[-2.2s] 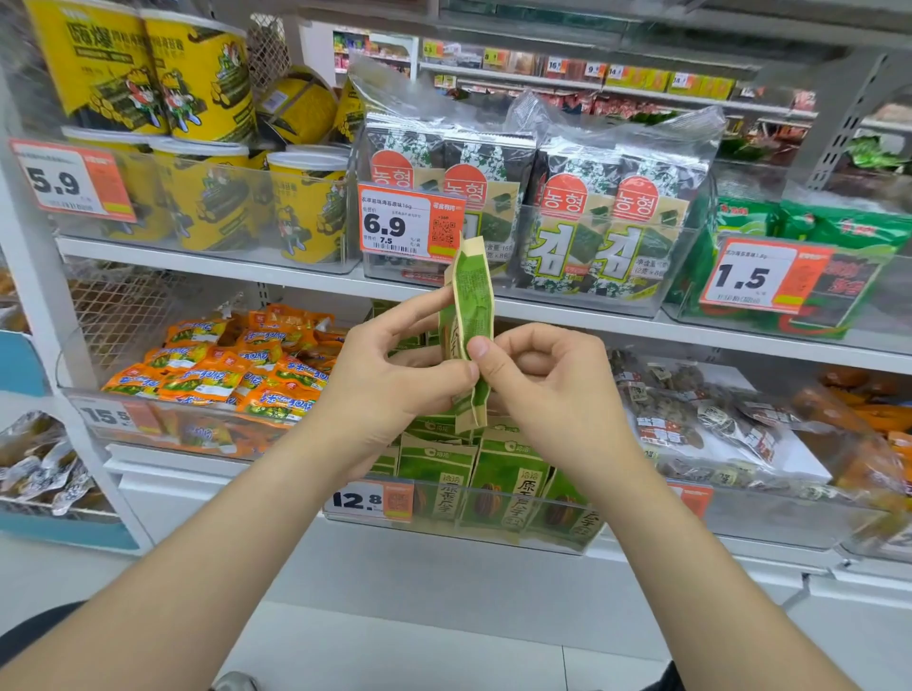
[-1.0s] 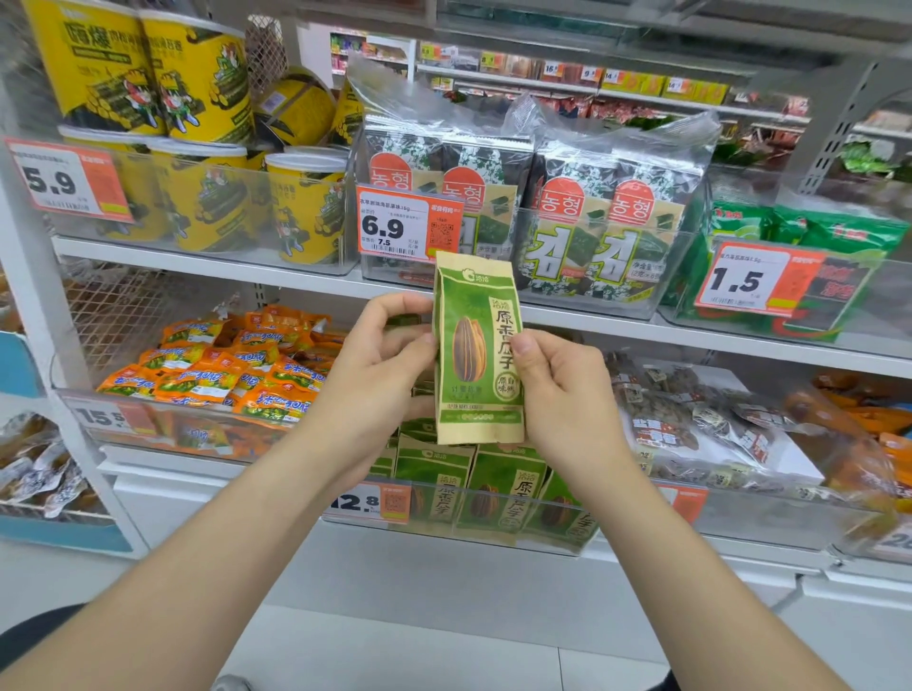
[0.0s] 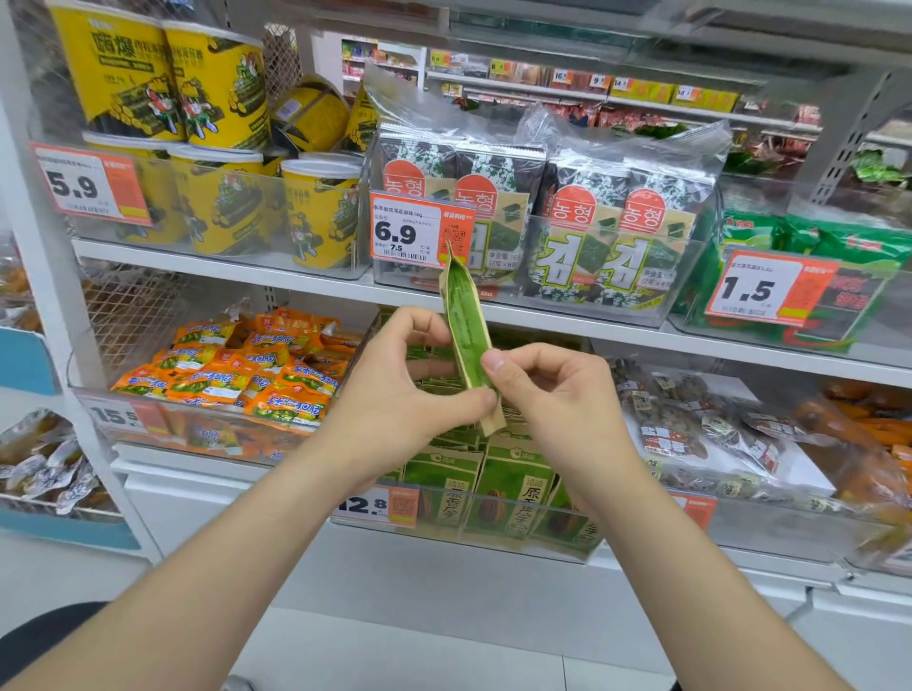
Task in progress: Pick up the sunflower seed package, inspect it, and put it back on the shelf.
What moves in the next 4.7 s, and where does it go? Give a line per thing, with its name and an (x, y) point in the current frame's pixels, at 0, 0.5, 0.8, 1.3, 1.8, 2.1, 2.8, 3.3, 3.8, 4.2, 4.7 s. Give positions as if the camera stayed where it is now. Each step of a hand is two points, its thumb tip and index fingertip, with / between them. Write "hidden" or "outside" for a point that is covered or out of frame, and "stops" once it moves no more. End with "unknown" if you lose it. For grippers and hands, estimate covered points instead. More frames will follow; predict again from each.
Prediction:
green sunflower seed packet: (470, 339) (476, 345) (470, 347) (480, 411) (481, 422) (468, 396) (469, 375) (444, 351) (472, 383) (474, 424) (477, 389)
left hand: (495, 402)/(454, 348) (464, 354)/(462, 316) (472, 357)/(460, 325) (500, 356)/(482, 364) (481, 354)/(487, 361) (457, 330)/(466, 336) (463, 372)/(466, 320) (434, 344)/(435, 308) (475, 361)/(486, 337) (474, 396)/(468, 376) (452, 368)/(467, 360)
right hand: (492, 355)/(487, 376) (490, 353)/(485, 377) (485, 361)/(478, 377) (511, 345)/(500, 355) (506, 337)/(472, 355) (473, 365)/(476, 359) (493, 355)/(481, 355) (474, 400)/(463, 371) (464, 397)/(511, 319) (508, 373)/(513, 367) (518, 353)/(503, 349)

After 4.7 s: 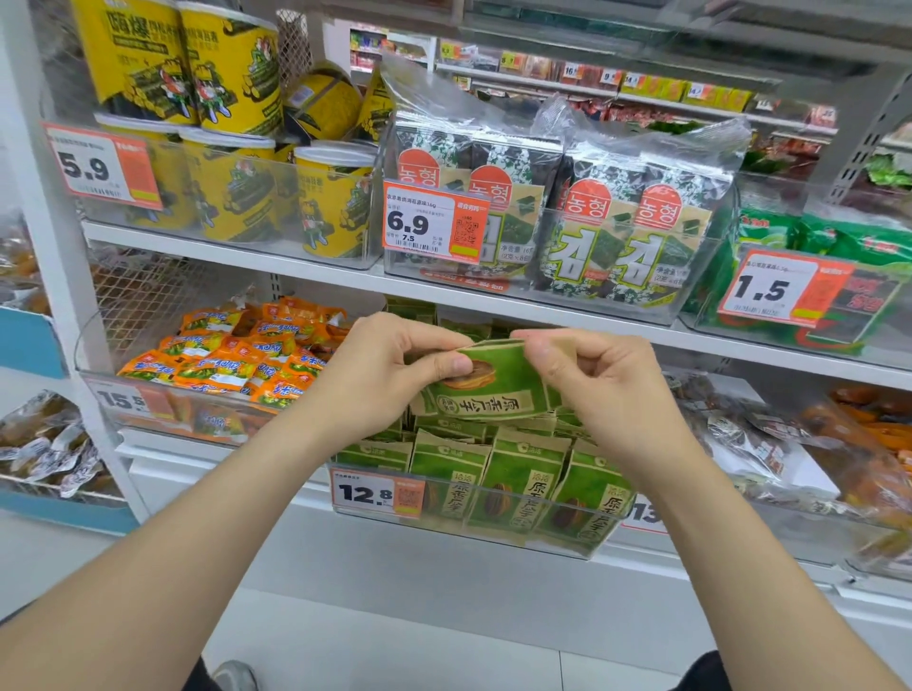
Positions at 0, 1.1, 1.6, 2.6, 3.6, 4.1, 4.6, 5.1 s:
green sunflower seed packet: hidden hidden hidden (490, 335) (480, 360) (494, 301) (498, 309) (492, 314)
left hand: (462, 360)/(478, 353) (422, 385)/(416, 403) (421, 388)/(409, 409) (454, 293)/(486, 291) (477, 299)/(488, 320) (486, 316)/(487, 294) (485, 368)/(498, 282) (494, 359)/(496, 304)
right hand: (531, 346)/(515, 342) (435, 355)/(456, 355) (425, 341)/(463, 345) (539, 288)/(533, 291) (514, 314)/(506, 315) (512, 320)/(508, 333) (516, 322)/(507, 340) (500, 351)/(521, 308)

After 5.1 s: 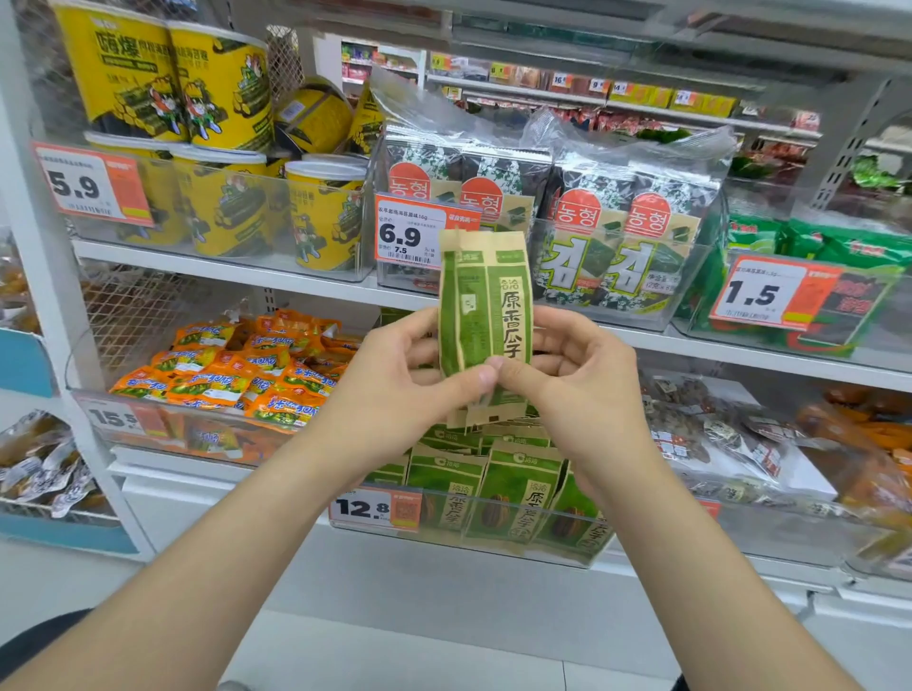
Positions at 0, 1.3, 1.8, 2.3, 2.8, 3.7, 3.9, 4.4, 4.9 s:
green sunflower seed packet: (486, 325) (486, 320) (475, 414) (463, 414) (482, 435) (512, 365) (475, 362) (443, 337) hidden
left hand: (488, 370)/(489, 315) (492, 365)/(479, 321) (476, 332)/(479, 363) (470, 337)/(479, 364) (483, 381)/(471, 373) (439, 350)/(451, 337) (433, 399)/(409, 361) (437, 410)/(418, 388) (437, 410)/(418, 392)
right hand: (494, 362)/(515, 318) (506, 351)/(495, 356) (502, 339)/(486, 350) (508, 343)/(501, 315) (517, 348)/(522, 351) (534, 366)/(533, 349) (519, 389)/(506, 360) (479, 356)/(450, 312) (458, 350)/(436, 325)

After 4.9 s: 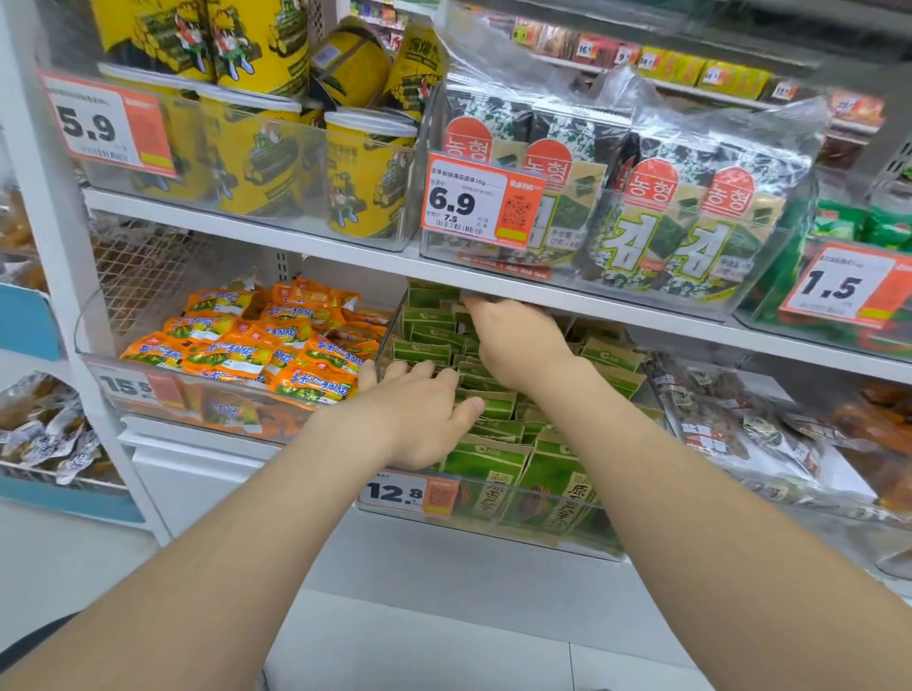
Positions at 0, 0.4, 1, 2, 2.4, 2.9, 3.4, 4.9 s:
green sunflower seed packet: (553, 492) (553, 492) (553, 492) (553, 492) (539, 470) (619, 369) (582, 399) (610, 326)
left hand: (478, 394)/(452, 373) (476, 395)/(449, 378) (477, 401)/(437, 361) (471, 424)/(475, 377) (523, 425)/(536, 397) (536, 356)/(545, 353) (585, 332)/(595, 329) (644, 397)/(604, 350)
right hand: (497, 331)/(473, 303) (462, 329)/(476, 313) (474, 343)/(495, 331) (597, 404)/(576, 411) (558, 452)/(574, 457) (681, 337)/(702, 328) (656, 339)/(617, 337) (663, 353)/(640, 378)

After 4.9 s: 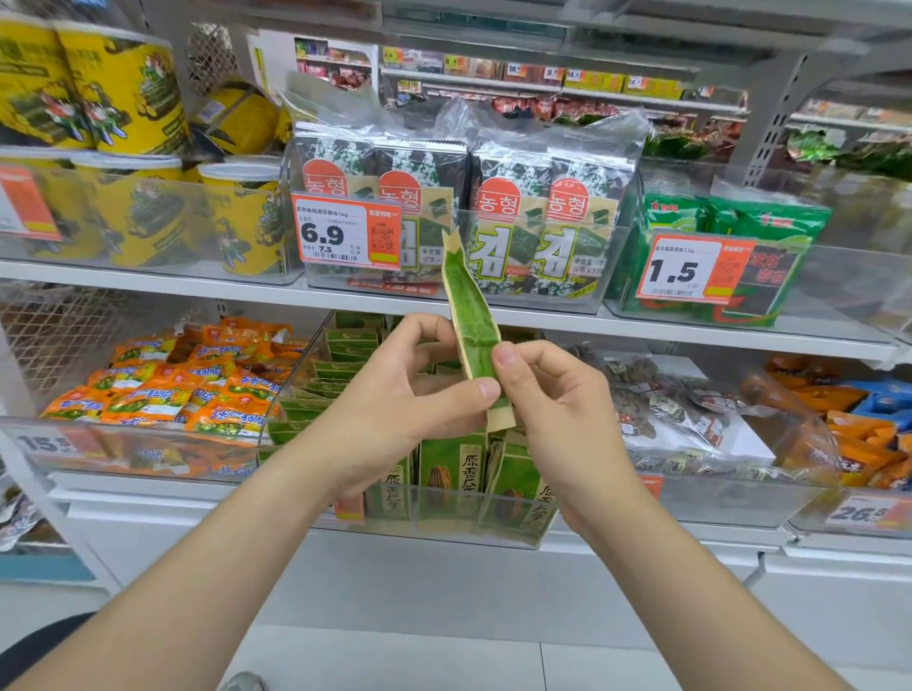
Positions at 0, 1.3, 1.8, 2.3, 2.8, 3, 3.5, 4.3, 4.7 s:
green sunflower seed packet: (476, 331) (477, 333) (490, 322) (494, 329) (464, 392) (462, 424) (465, 426) (452, 415) (489, 450)
left hand: (486, 393)/(464, 354) (446, 368)/(481, 343) (472, 358)/(452, 355) (469, 390)/(465, 363) (479, 348)/(453, 340) (483, 377)/(471, 368) (441, 353)/(462, 364) (467, 354)/(496, 367) (490, 404)/(497, 420)
right hand: (502, 351)/(488, 376) (524, 348)/(496, 342) (513, 361)/(500, 336) (506, 376)/(499, 336) (492, 363)/(478, 385) (508, 364)/(492, 368) (515, 371)/(492, 385) (512, 354)/(507, 338) (504, 368)/(501, 375)

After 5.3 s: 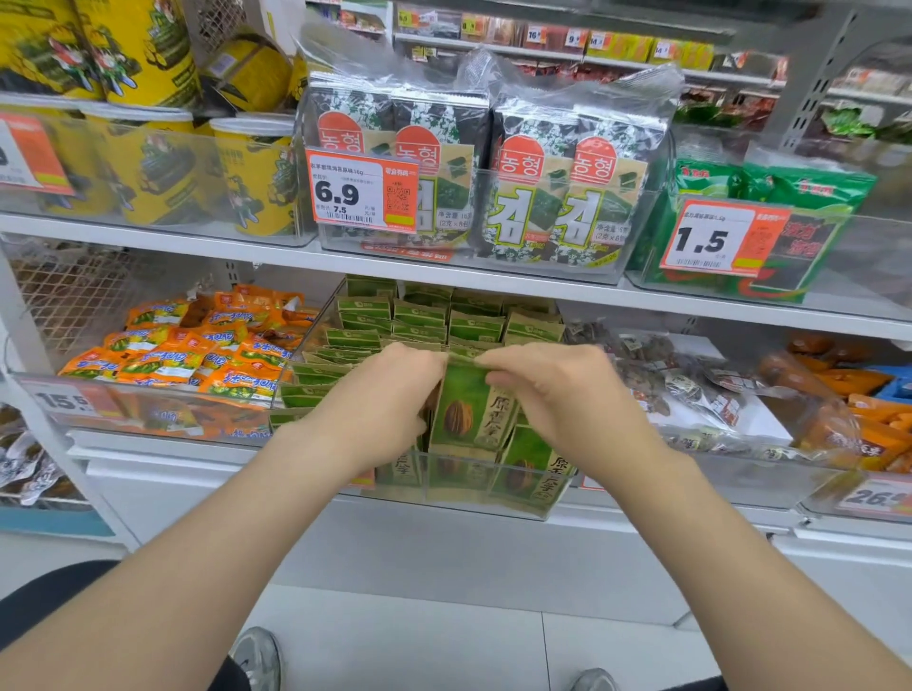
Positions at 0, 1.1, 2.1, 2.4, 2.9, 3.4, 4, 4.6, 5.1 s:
green sunflower seed packet: (475, 406) (473, 385) hidden hidden hidden hidden hidden hidden hidden
green sunflower seed packet: (459, 477) (446, 442) (560, 320) (540, 317) (535, 327) (554, 338) (510, 288) (513, 300) (534, 298)
left hand: (428, 421)/(446, 395) (458, 365)/(457, 368) (483, 440)/(487, 425) (491, 341)/(497, 327) (532, 291)/(502, 300) (522, 291)/(525, 313) (515, 344)/(484, 312) (495, 348)/(485, 323) (503, 360)/(489, 312)
right hand: (495, 374)/(480, 360) (466, 425)/(471, 432) (594, 298)/(610, 306) (557, 309)/(561, 304) (533, 288)/(516, 288) (551, 287)/(530, 305) (529, 315)/(513, 340) (531, 322)/(509, 332) (518, 335)/(546, 295)

